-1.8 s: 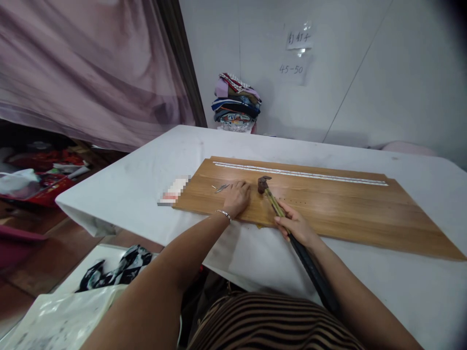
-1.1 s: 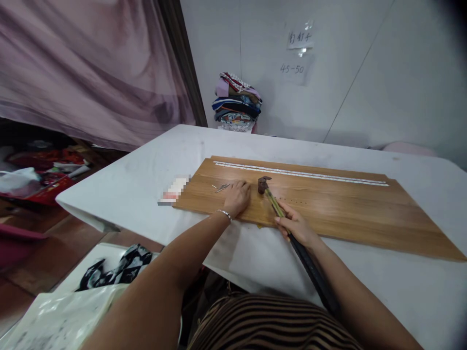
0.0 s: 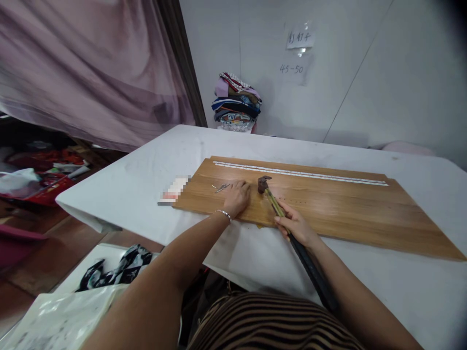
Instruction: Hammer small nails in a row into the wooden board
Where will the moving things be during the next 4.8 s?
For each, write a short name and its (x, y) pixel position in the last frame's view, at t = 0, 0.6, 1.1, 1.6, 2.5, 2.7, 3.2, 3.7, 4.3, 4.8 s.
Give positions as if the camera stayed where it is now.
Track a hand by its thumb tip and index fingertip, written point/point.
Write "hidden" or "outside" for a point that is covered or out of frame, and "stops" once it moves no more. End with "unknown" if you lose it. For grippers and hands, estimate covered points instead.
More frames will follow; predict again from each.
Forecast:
claw hammer with black grip: (293, 239) (293, 239) (292, 238) (289, 227) (224, 227) stops
left hand: (249, 189)/(250, 191) (249, 189)/(250, 191) (246, 186)/(249, 185) (264, 178)/(269, 188) (254, 184)/(253, 194) (256, 188)/(255, 198) (257, 190)/(255, 202) stops
right hand: (271, 218)/(271, 199) (272, 218)/(273, 198) (272, 218)/(271, 197) (270, 207)/(269, 186) (322, 191)/(321, 188) stops

